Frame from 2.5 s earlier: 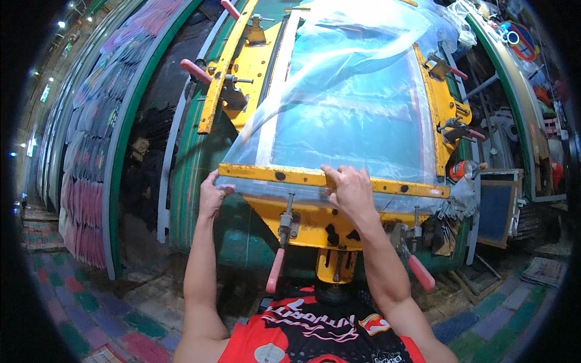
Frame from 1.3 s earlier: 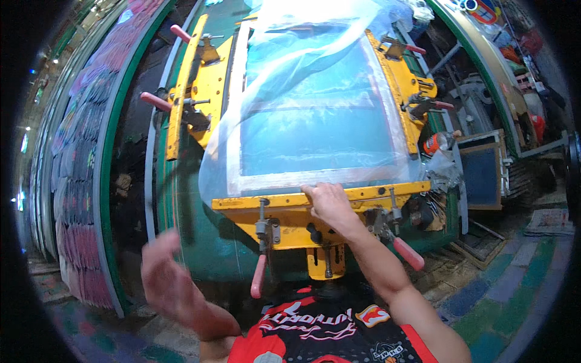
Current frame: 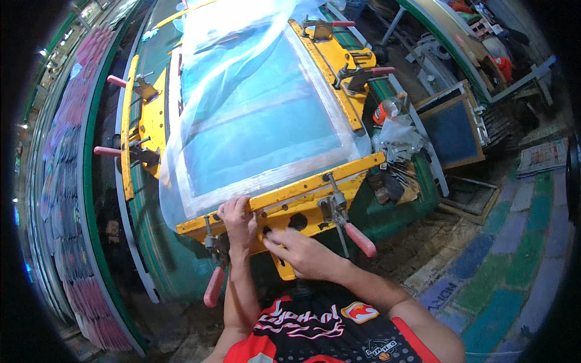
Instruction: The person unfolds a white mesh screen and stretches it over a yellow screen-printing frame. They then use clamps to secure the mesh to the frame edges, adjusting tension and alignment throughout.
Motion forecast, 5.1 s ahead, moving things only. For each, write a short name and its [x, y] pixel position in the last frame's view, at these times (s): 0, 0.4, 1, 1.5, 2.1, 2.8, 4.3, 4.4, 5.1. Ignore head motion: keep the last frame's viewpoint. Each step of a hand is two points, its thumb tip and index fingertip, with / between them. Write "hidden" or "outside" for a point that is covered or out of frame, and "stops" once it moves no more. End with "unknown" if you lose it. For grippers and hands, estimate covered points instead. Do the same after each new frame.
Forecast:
yellow clamping bar: [286, 192] [284, 191] [280, 185] [280, 192] [277, 194] [276, 195] [275, 198] stops
left hand: [256, 212]/[248, 198] [258, 212]/[246, 199] [253, 209]/[243, 197] [255, 212]/[246, 200] [257, 211]/[249, 199] [273, 209]/[263, 198] [294, 208]/[295, 207] [295, 209]/[295, 208] [252, 226]/[248, 224]
right hand: [290, 256]/[272, 239] [356, 239]/[349, 238] [369, 162]/[371, 163] [370, 168]/[377, 165] [372, 169]/[381, 169] [363, 169]/[365, 166] [325, 193]/[321, 188] [323, 195]/[319, 190] [325, 191]/[318, 185]

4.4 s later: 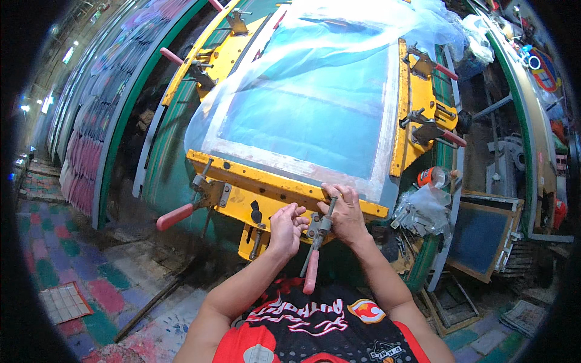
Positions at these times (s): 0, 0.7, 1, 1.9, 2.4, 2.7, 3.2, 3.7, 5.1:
left hand: [293, 204]/[294, 204] [249, 193]/[247, 188] [262, 204]/[261, 201] [316, 196]/[322, 190] [328, 195]/[332, 188] [331, 200]/[328, 191] [332, 200]/[328, 189] [333, 201]/[330, 188] [227, 243]/[228, 233]
right hand: [324, 210]/[324, 204] [328, 209]/[325, 199] [329, 212]/[327, 200] [325, 270]/[308, 258] [308, 263]/[308, 256] [298, 278]/[304, 269] [296, 280]/[303, 271] [297, 279]/[306, 269] [262, 299]/[261, 281]

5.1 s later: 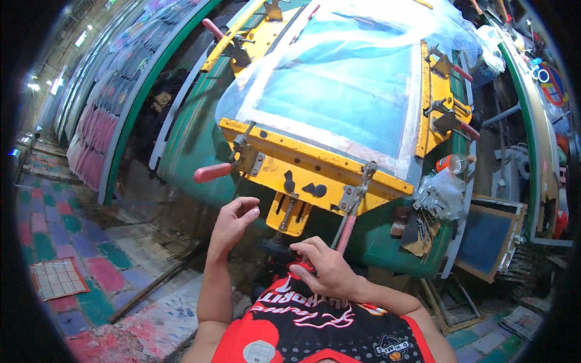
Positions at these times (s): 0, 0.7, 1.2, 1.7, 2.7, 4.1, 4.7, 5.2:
small black rubber pad: [289, 175] [295, 179] [301, 180] [299, 179] [297, 169] [286, 159] stops
left hand: [257, 211]/[257, 203] [211, 199]/[214, 191] [207, 189]/[211, 181] [224, 188]/[230, 180] [228, 146]/[231, 145] stops
right hand: [296, 268]/[298, 247] [302, 188]/[314, 178] [307, 191]/[317, 188] [306, 190]/[313, 189] [306, 170]/[307, 165] [289, 166]/[293, 156] stops

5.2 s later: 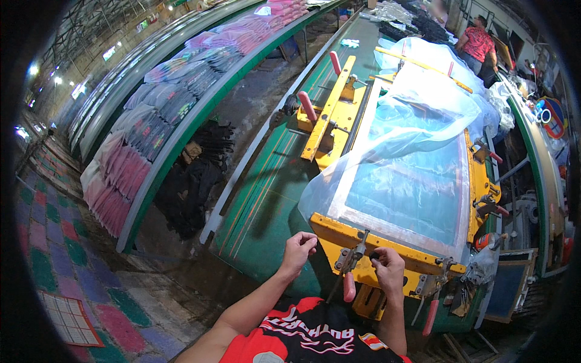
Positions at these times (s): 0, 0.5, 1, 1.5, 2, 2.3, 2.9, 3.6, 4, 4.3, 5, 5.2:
small black rubber pad: [374, 256] [372, 256] [371, 242] [364, 238] [365, 237] [368, 235] [371, 232] [366, 232] stops
left hand: [314, 239]/[316, 238] [312, 238]/[314, 237] [302, 222]/[307, 226] [309, 213]/[309, 214] [310, 216]/[301, 223] [309, 215]/[301, 221] [307, 216]/[303, 221] [311, 215]/[310, 221] [311, 215]/[310, 220] [308, 215]/[310, 221] [307, 213]/[307, 217] [308, 214]/[307, 217]
right hand: [374, 261]/[377, 252] [372, 259]/[376, 251] [369, 247]/[370, 239] [368, 241]/[368, 234] [366, 239]/[367, 232] [368, 244]/[367, 235] [369, 248]/[370, 233] [361, 245]/[364, 234] [362, 242]/[362, 233] [361, 241]/[361, 232] [360, 247]/[361, 231] [360, 247]/[362, 231]

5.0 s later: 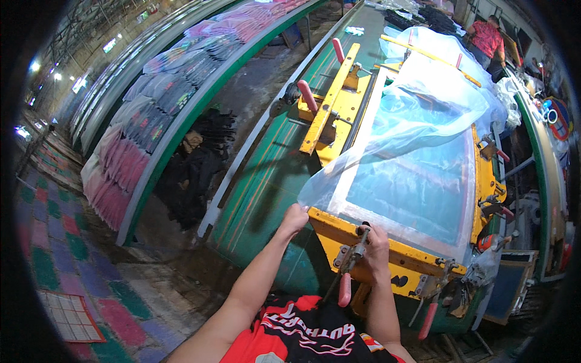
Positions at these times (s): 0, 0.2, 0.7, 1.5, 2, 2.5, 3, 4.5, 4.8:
left hand: [307, 206]/[306, 209] [308, 207]/[307, 210] [309, 205]/[308, 208] [309, 207]/[304, 213] [308, 206]/[304, 209] [327, 228]/[323, 225] [350, 273]/[346, 302] [348, 289]/[346, 282] [344, 292]/[342, 285]
right hand: [361, 243]/[362, 227] [361, 243]/[363, 227] [362, 241]/[365, 230] [365, 245]/[365, 229] [368, 242]/[365, 229] [367, 233]/[371, 221] [365, 231]/[369, 227] [366, 224]/[369, 217] [369, 227]/[370, 221]

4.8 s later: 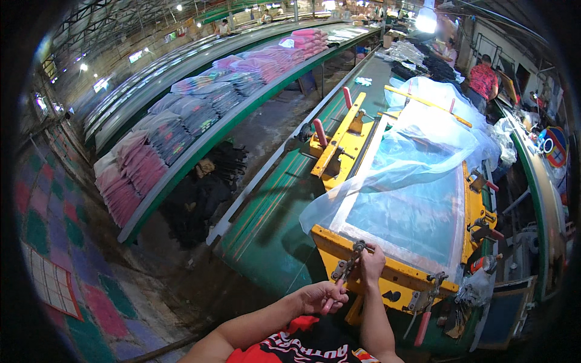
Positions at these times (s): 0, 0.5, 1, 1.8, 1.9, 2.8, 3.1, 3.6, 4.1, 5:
white mesh screen: [410, 174] [410, 174] [410, 174] [410, 174] [410, 174] [410, 174] [410, 174] [410, 174] [410, 174] [413, 196]
red-handled toggle clamp: [429, 305] [429, 305] [429, 305] [429, 305] [429, 305] [429, 305] [429, 305] [425, 306] [410, 306] [396, 311]
left hand: [340, 297]/[339, 293] [332, 303]/[333, 293] [346, 299]/[343, 292] [347, 294]/[343, 290] [347, 294]/[343, 290] [344, 292]/[340, 287] [343, 292]/[338, 287] [336, 291]/[331, 276] [388, 309]/[389, 299] [415, 329]/[412, 305]
right hand: [365, 249]/[366, 244] [366, 248]/[365, 250] [365, 248]/[364, 250] [364, 245]/[362, 246] [363, 245]/[362, 246] [361, 246]/[361, 244] [391, 276]/[400, 268] [428, 316]/[432, 314] [435, 299]/[434, 298] [449, 289]/[445, 295]

